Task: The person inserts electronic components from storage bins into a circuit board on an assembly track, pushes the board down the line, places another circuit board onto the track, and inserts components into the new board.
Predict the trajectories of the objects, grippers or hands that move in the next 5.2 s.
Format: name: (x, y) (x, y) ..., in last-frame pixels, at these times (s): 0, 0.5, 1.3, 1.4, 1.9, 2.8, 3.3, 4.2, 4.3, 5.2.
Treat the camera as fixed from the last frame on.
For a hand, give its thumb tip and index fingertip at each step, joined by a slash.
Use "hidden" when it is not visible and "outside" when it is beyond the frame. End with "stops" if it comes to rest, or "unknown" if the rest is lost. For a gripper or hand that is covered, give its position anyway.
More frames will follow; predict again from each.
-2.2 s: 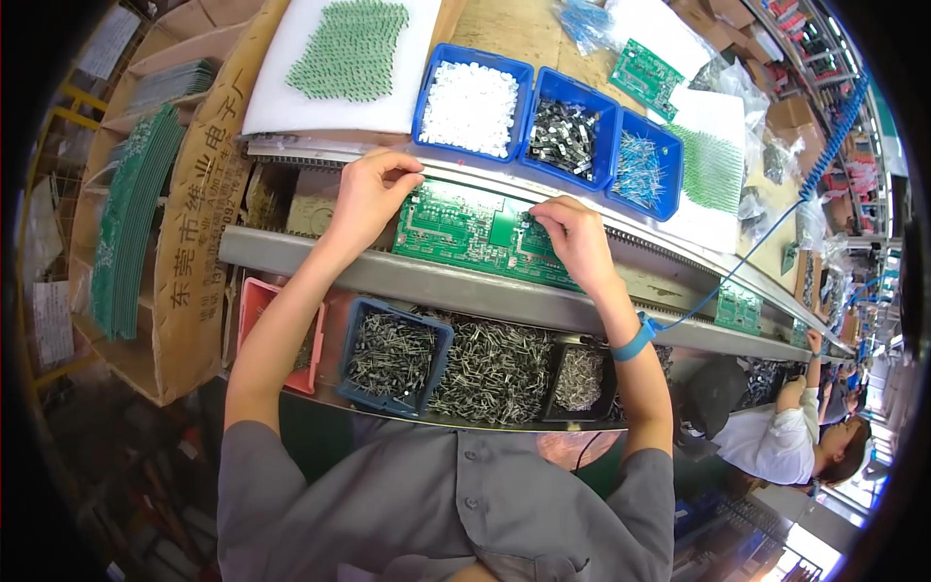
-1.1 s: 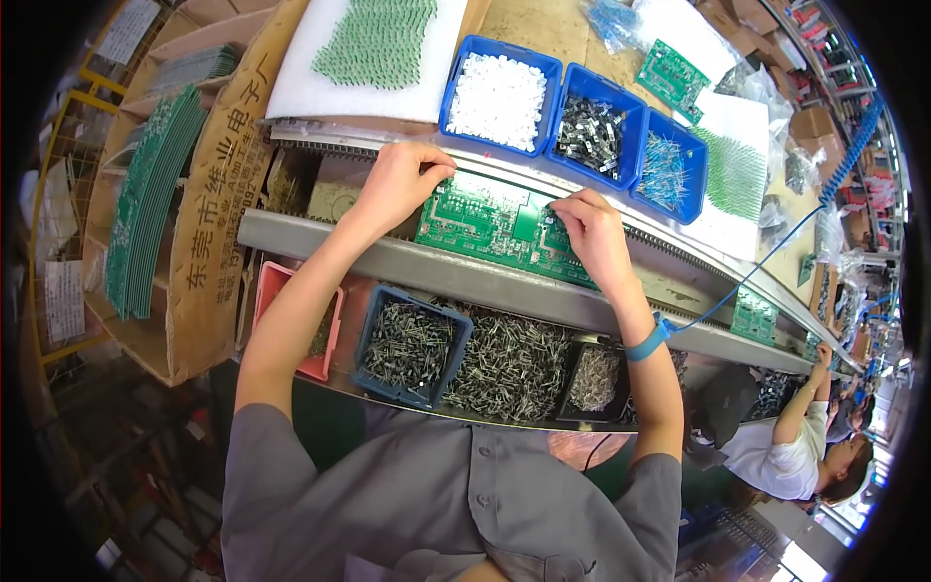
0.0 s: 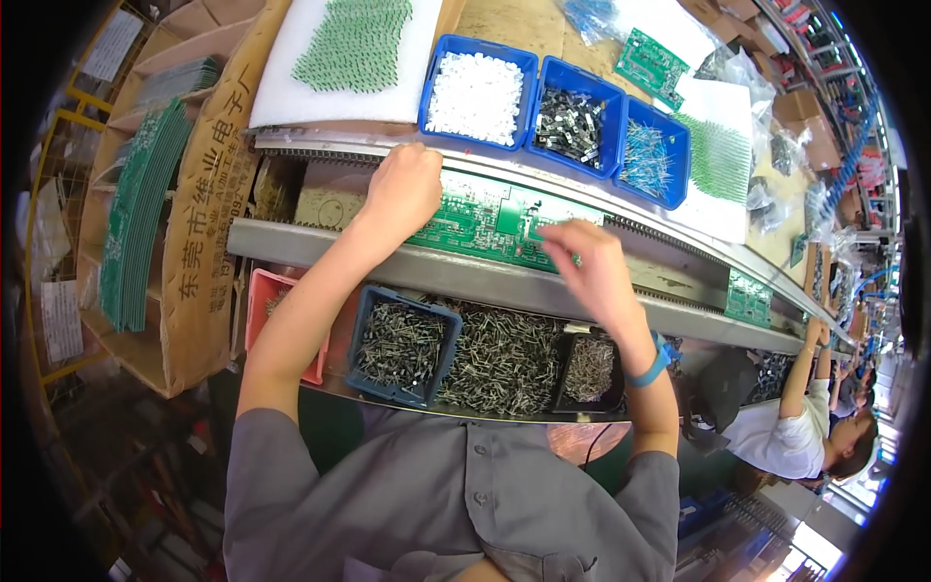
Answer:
small black leaded component: hidden hidden (561, 285) (564, 244) (554, 232) (555, 229) hidden hidden hidden hidden
small black leaded component: hidden hidden hidden hidden hidden (435, 219) (435, 191) (439, 189) hidden hidden
left hand: (428, 173)/(426, 175) (434, 198)/(438, 181) (486, 390)/(487, 385) (489, 395)/(486, 389) (502, 396)/(495, 387) (424, 225)/(431, 217) (419, 201)/(429, 188) (417, 205)/(431, 190) (430, 218)/(441, 201) (490, 387)/(489, 384)
right hand: (547, 249)/(543, 232) (505, 387)/(497, 376) (560, 294)/(561, 284) (572, 249)/(569, 242) (562, 235)/(556, 230) (559, 232)/(558, 226) (506, 336)/(503, 314) (507, 384)/(497, 375) (513, 383)/(498, 373) (558, 234)/(550, 225)

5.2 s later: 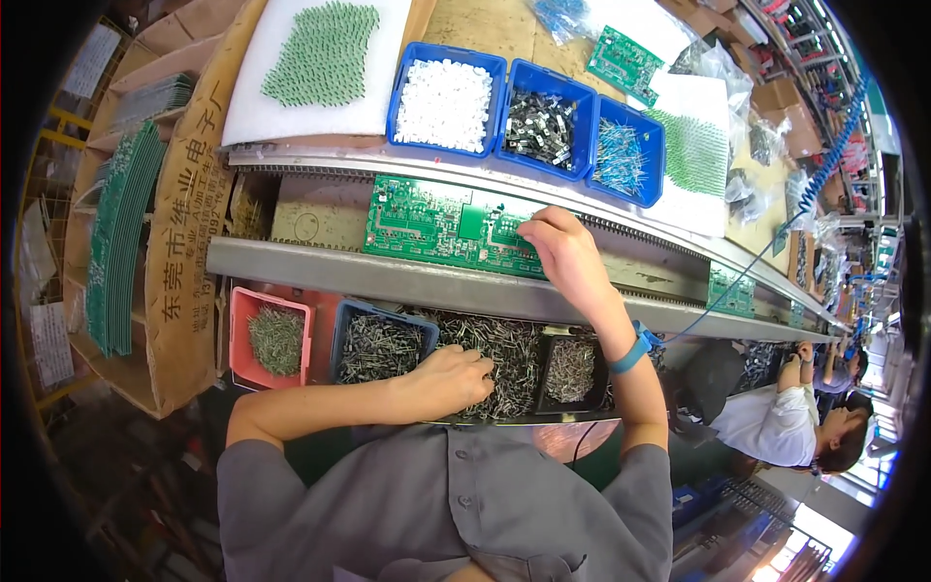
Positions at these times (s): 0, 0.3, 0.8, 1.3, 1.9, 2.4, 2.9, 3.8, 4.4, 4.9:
small black leaded component: hidden hidden hidden (451, 297) (419, 253) (407, 215) (408, 204) (414, 199) hidden hidden
left hand: (472, 392)/(471, 390) (474, 392)/(476, 388) (476, 391)/(488, 378) (439, 302)/(445, 292) (409, 256)/(415, 246) (395, 219)/(400, 210) (394, 212)/(404, 200) (395, 214)/(409, 199) (464, 393)/(470, 387) (470, 392)/(469, 390)
right hand: (533, 238)/(524, 229) (532, 235)/(523, 229) (529, 237)/(522, 231) (529, 236)/(530, 227) (529, 237)/(526, 227) (486, 358)/(493, 346) (489, 376)/(484, 370) (483, 380)/(482, 376) (509, 381)/(504, 376) (526, 246)/(521, 240)

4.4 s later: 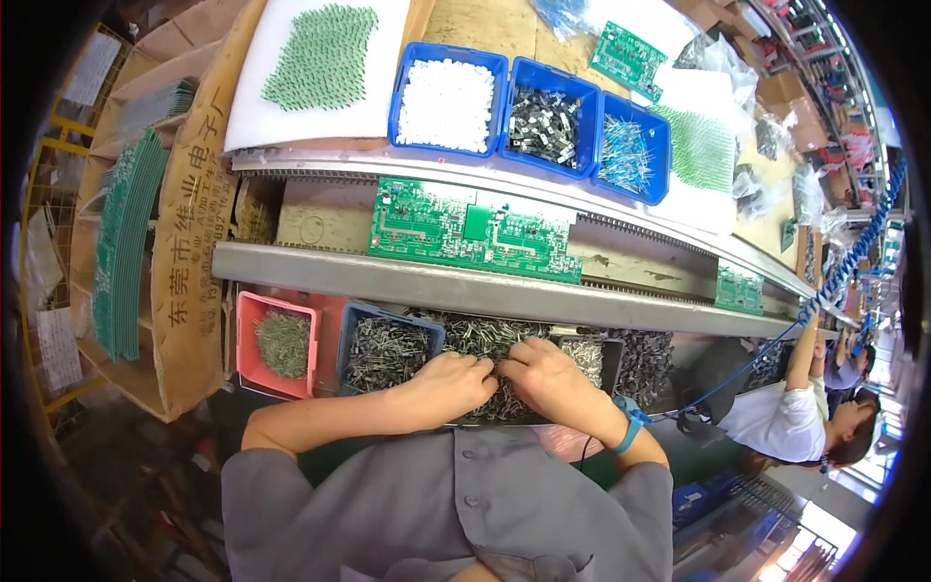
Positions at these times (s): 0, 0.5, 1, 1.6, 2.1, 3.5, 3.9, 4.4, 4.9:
small black leaded component: hidden hidden hidden hidden (481, 350) (432, 205) hidden hidden hidden
small black leaded component: hidden hidden hidden hidden hidden hidden (491, 358) (516, 233) (509, 227)
left hand: (472, 394)/(478, 387) (477, 393)/(476, 390) (480, 394)/(483, 388) (480, 395)/(490, 386) (456, 366)/(471, 351) (418, 219)/(427, 205) (424, 229)/(435, 213) (481, 391)/(481, 386) (481, 393)/(480, 390)
right hand: (516, 381)/(511, 376) (533, 245)/(527, 240) (531, 233)/(521, 231) (525, 235)/(518, 230) (525, 234)/(522, 224) (500, 384)/(499, 379) (506, 372)/(498, 361) (529, 238)/(522, 233) (522, 234)/(513, 231)

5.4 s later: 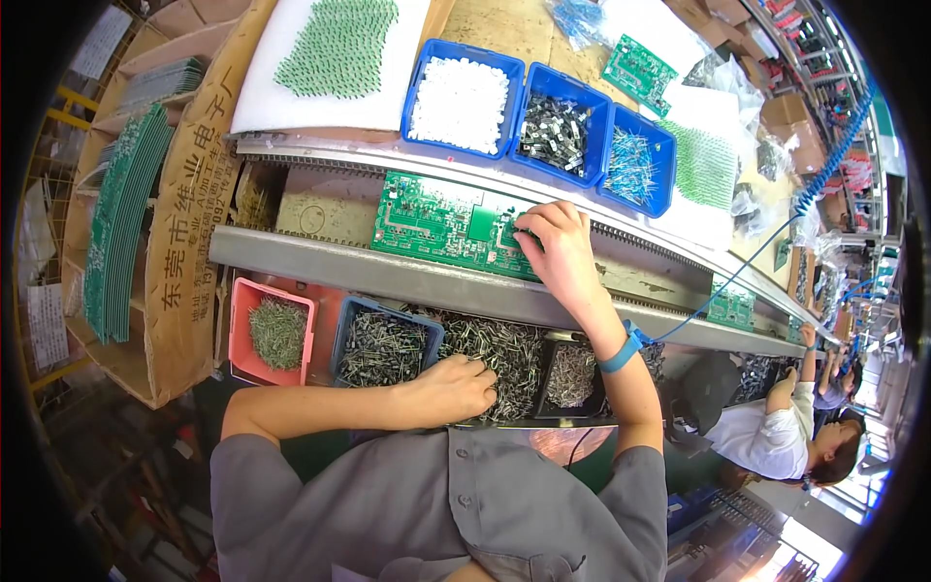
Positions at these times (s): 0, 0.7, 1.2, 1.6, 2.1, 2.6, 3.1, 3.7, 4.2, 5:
small black leaded component: hidden hidden (483, 357) (420, 227) (443, 200) (447, 200) hidden hidden hidden hidden
small black transistor: hidden hidden hidden hidden hidden hidden hidden (527, 279) (473, 241) (470, 243)
left hand: (473, 400)/(472, 397) (473, 403)/(481, 396) (472, 370)/(476, 361) (410, 234)/(417, 224) (420, 218)/(439, 197) (422, 219)/(443, 200) (342, 269)/(341, 251) (283, 345)/(281, 324) (281, 336)/(280, 329) (273, 329)/(270, 324)
right hand: (522, 237)/(521, 227) (556, 291)/(559, 272) (633, 374)/(636, 372) (619, 388)/(629, 374) (624, 386)/(630, 377) (627, 386)/(628, 375) (632, 381)/(634, 372) (533, 285)/(531, 275) (479, 249)/(476, 239) (481, 249)/(473, 243)

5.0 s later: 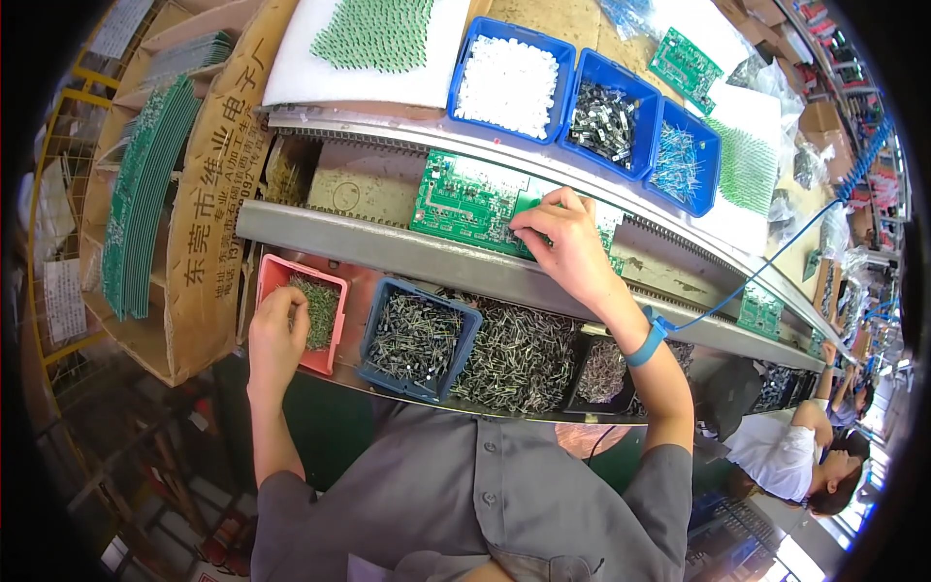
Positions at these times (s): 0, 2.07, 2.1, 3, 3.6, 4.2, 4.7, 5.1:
small green leaded component: (304, 303) (433, 243) (438, 240) (484, 231) (483, 231) (486, 231) hidden hidden
left hand: (301, 308)/(297, 302) (414, 248)/(423, 238) (424, 244)/(431, 235) (477, 234)/(477, 228) (475, 233)/(476, 229) (475, 241)/(477, 233) (386, 240)/(386, 224) (292, 333)/(290, 312)
right hand: (522, 235)/(515, 229) (520, 232)/(510, 226) (519, 232)/(509, 226) (612, 272)/(614, 253) (659, 370)/(665, 360) (650, 374)/(656, 365) (648, 378)/(654, 376) (650, 381)/(655, 373)

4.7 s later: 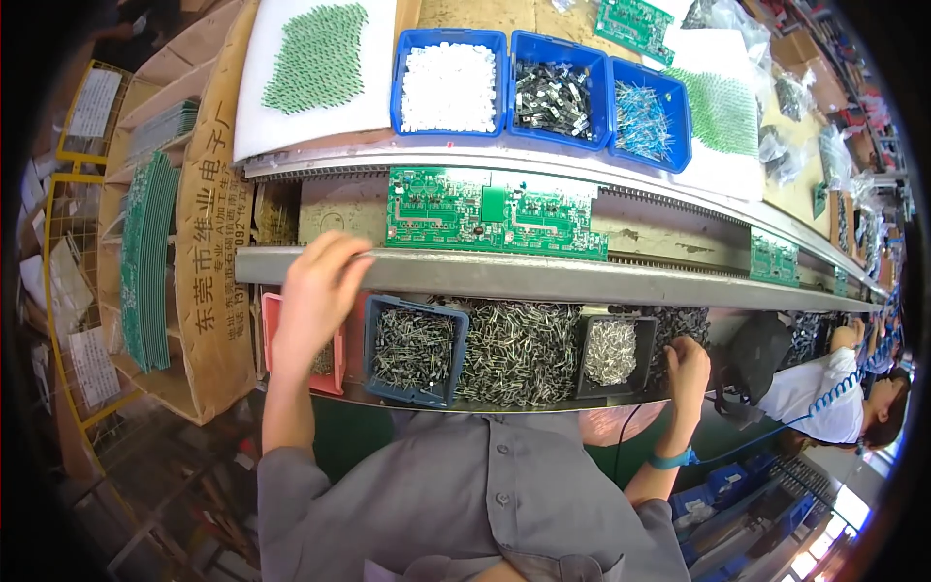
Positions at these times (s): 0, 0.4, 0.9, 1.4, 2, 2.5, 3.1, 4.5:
small black transistor: hidden hidden (679, 343) (667, 286) (596, 237) (594, 237) (594, 239) hidden
small green leaded component: hidden hidden hidden hidden (299, 341) (291, 339) (288, 328) (528, 248)
left hand: (365, 262)/(362, 247) (304, 362)/(298, 343) (298, 356)/(298, 345) (305, 351)/(299, 346) (295, 345)/(292, 345) (287, 344)/(285, 339) (281, 337)/(282, 327) (518, 248)/(522, 240)
right hand: (668, 350)/(674, 347) (670, 353)/(674, 345) (680, 344)/(682, 343) (669, 290)/(672, 281) (600, 244)/(598, 236) (598, 244)/(597, 235) (597, 245)/(596, 237) (409, 391)/(409, 377)

